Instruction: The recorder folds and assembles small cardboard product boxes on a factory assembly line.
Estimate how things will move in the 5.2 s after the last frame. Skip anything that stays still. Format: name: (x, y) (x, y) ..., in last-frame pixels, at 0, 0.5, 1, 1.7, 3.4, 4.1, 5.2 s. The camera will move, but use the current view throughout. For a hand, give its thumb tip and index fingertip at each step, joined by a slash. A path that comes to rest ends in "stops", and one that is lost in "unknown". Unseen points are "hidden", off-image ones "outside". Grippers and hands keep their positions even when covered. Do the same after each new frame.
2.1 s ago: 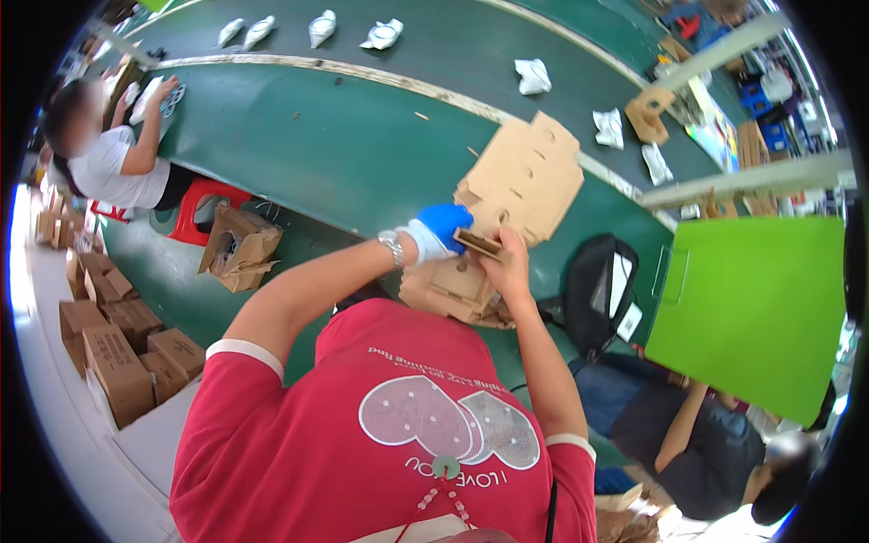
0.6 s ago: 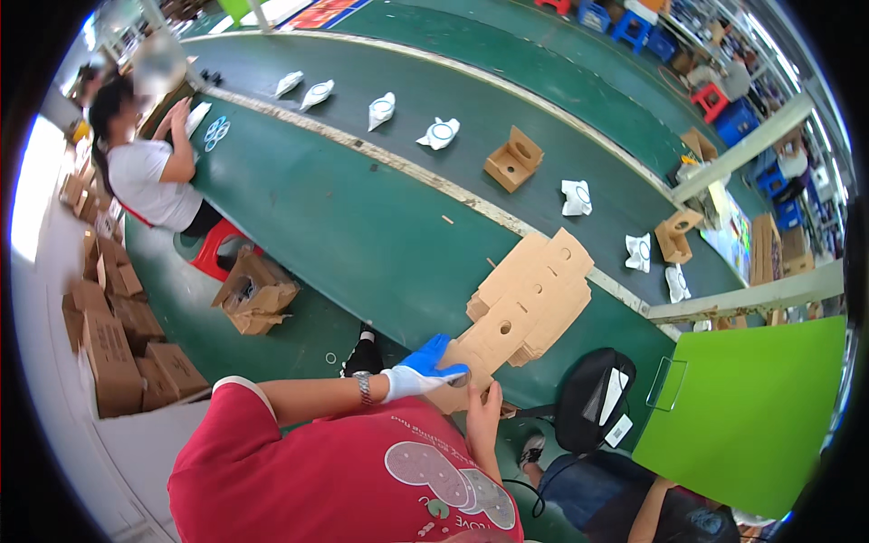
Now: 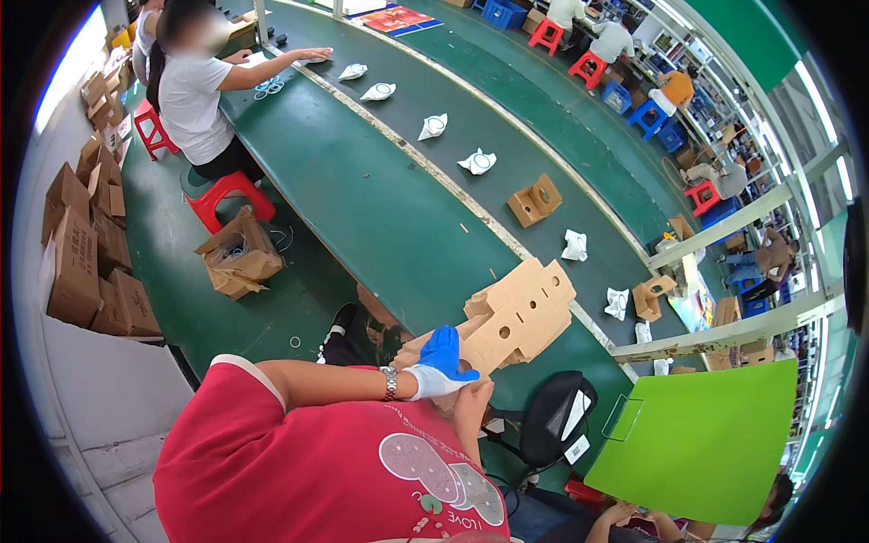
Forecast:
brown die-cut cardboard box: (505, 326) (512, 322) (467, 295) (435, 377) (480, 293) (481, 298) (460, 329)
left hand: (475, 376)/(452, 331) (499, 338)/(505, 351) (436, 241)/(444, 239) (443, 303)/(457, 297) (452, 257)/(480, 254) (475, 320)/(483, 308) (439, 310)/(438, 281)
right hand: (463, 374)/(488, 379) (512, 352)/(505, 364) (516, 338)/(489, 324) (454, 364)/(478, 322) (517, 317)/(507, 317) (479, 352)/(512, 339) (476, 324)/(484, 326)

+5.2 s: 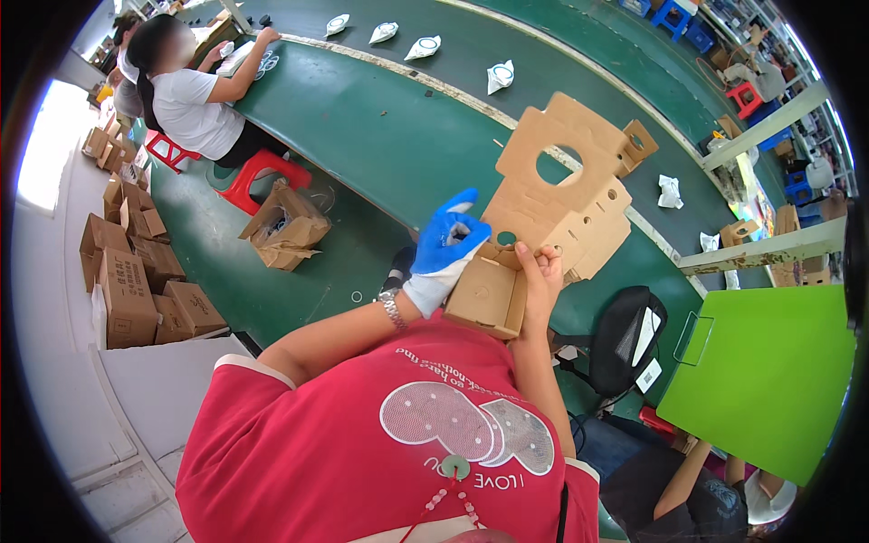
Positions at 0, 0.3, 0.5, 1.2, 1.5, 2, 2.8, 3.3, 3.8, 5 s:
brown die-cut cardboard box: (509, 251) (500, 274) (484, 330) (507, 312) (549, 241) (578, 255) (525, 286) (517, 282) (527, 273) (552, 82)
left hand: (482, 234)/(477, 202) (469, 274)/(473, 255) (470, 241)/(471, 268) (510, 291)/(499, 272) (488, 210)/(494, 189) (565, 291)/(579, 230) (516, 259)/(540, 231) (518, 264)/(521, 248) (521, 268)/(521, 254) (513, 105)/(507, 107)
right hand: (526, 244)/(536, 246) (526, 283)/(516, 289) (523, 277)/(506, 287) (514, 290)/(515, 271) (550, 257)/(564, 252) (553, 267)/(564, 269) (544, 271)/(548, 268) (543, 294)/(546, 263) (530, 273)/(547, 274) (534, 306)/(548, 315)

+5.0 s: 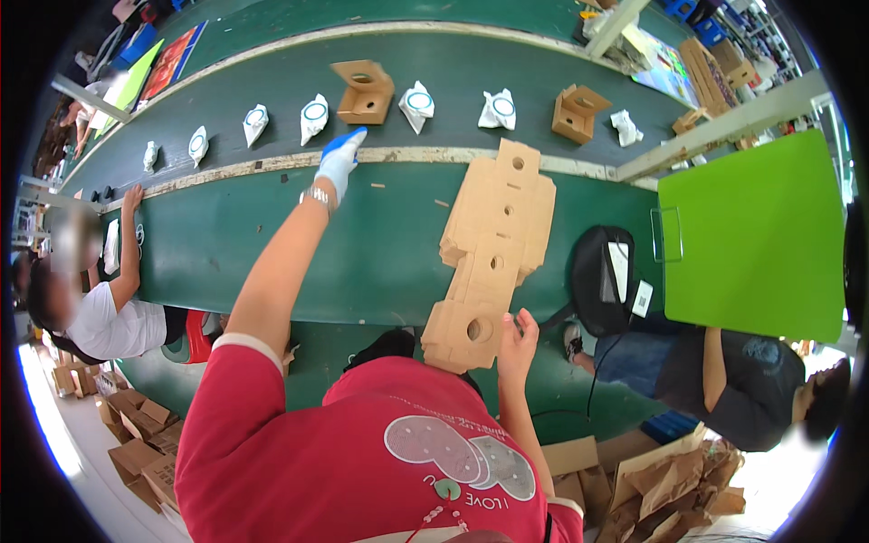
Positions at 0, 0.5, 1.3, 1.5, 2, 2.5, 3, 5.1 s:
brown die-cut cardboard box: (494, 258) (497, 241) (501, 252) (494, 241) (466, 236) (501, 267) (435, 281) (417, 225)
left hand: (364, 134)/(360, 135) (465, 323)/(460, 304) (473, 324)/(454, 314) (473, 314)/(477, 315) (453, 287)/(479, 301) (455, 368)/(475, 355) (397, 209)/(420, 193) (444, 320)/(449, 246)
right hand: (505, 316)/(522, 309) (473, 331)/(497, 314) (495, 331)/(514, 321) (493, 306)/(500, 308) (517, 283)/(475, 329) (608, 216)/(576, 181) (456, 248)/(463, 209) (495, 263)/(496, 274)

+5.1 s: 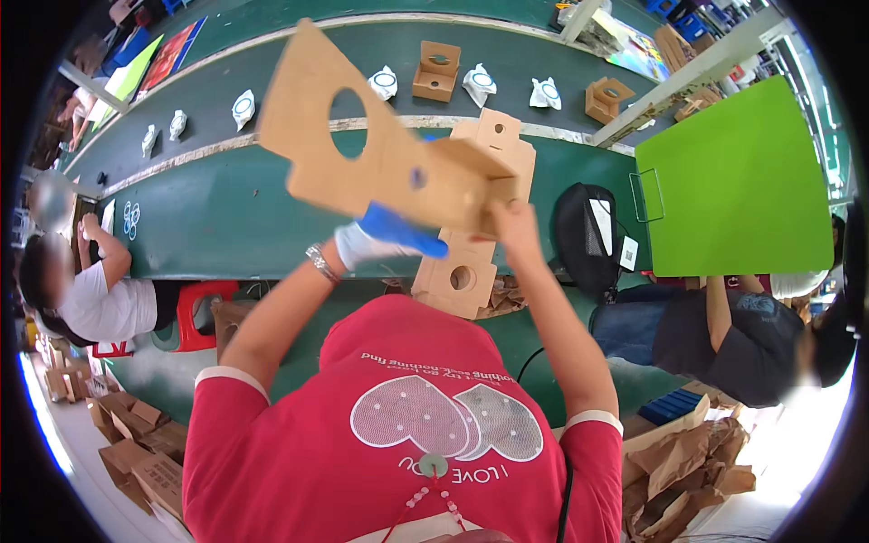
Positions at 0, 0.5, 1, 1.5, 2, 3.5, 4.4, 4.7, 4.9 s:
brown die-cut cardboard box: (414, 170) (452, 237) (458, 218) (443, 326) (449, 301) (440, 270) (419, 165) (426, 46) (443, 54)
left hand: (440, 243)/(444, 176) (418, 225)/(425, 211) (429, 233)/(422, 208) (429, 267)/(428, 266) (444, 266)/(441, 247) (430, 264)/(440, 229) (398, 192)/(404, 192) (402, 61)/(400, 69) (402, 89)/(398, 93)
right hand: (485, 204)/(487, 219) (485, 240)/(463, 227) (468, 236)/(482, 239) (449, 277)/(447, 265) (454, 276)/(469, 267) (446, 243)/(455, 241) (460, 209)/(477, 199) (494, 233)/(502, 229) (494, 272)/(515, 271)

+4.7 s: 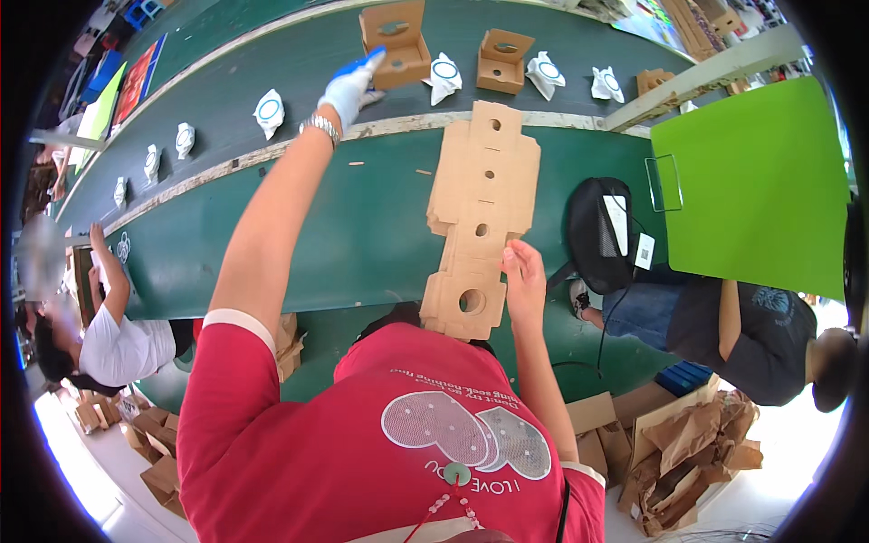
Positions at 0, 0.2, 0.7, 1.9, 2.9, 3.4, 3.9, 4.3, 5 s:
brown die-cut cardboard box: (395, 48) (479, 80) stops
brown die-cut cardboard box: (482, 221) (482, 221) (490, 215) (412, 319) (442, 337) (415, 315) (419, 230) (440, 298) (438, 332)
left hand: (375, 58)/(375, 65) (378, 97)/(377, 96) (465, 287)/(443, 258) (359, 253)/(390, 229) (432, 294)/(440, 276) (444, 219)/(451, 210) (436, 262)/(435, 233) (421, 298)/(414, 261) (383, 286)/(391, 270)
right hand: (501, 252)/(509, 242) (503, 286)/(526, 279) (480, 300)/(506, 286) (437, 276)/(434, 239) (445, 287)/(453, 269) (480, 239)/(485, 229) (488, 257)/(471, 249) (476, 303)/(474, 269) (473, 291)/(453, 284)

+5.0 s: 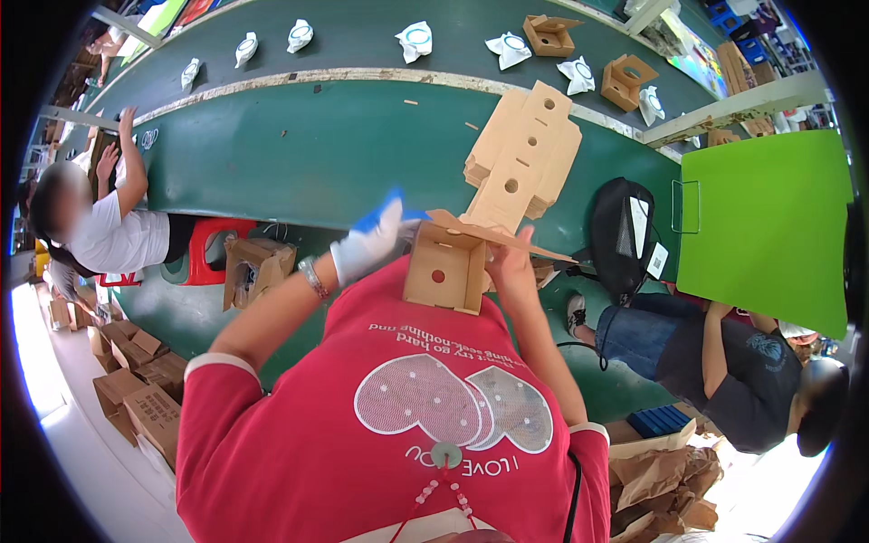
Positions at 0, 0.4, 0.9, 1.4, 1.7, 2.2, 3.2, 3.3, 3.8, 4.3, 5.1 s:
brown die-cut cardboard box: (452, 263) (458, 272) (508, 201) (494, 204) (487, 217) (477, 239) (496, 175) (506, 102) (528, 37) stops
brown die-cut cardboard box: (515, 179) (515, 179) (515, 179) (515, 179) (515, 179) (515, 179) (515, 179) (515, 179) (515, 179) (518, 173) (434, 212)
left hand: (408, 209)/(417, 200) (452, 228)/(442, 216) (505, 239)/(500, 154) (502, 243)/(489, 179) (488, 254)/(481, 182) (465, 222)/(468, 205) (452, 183)/(450, 177) (457, 119)/(460, 117) (454, 146)/(449, 141) (500, 240)/(473, 224) (434, 176)/(450, 185)
right hand: (496, 231)/(477, 224) (463, 243)/(477, 254) (520, 210)/(530, 214) (504, 219)/(515, 223) (496, 217)/(509, 215) (503, 218)/(496, 216) (503, 194)/(525, 176) (549, 169)/(572, 164) (500, 257)/(529, 256) (497, 252)/(528, 246) (545, 139)/(496, 130)

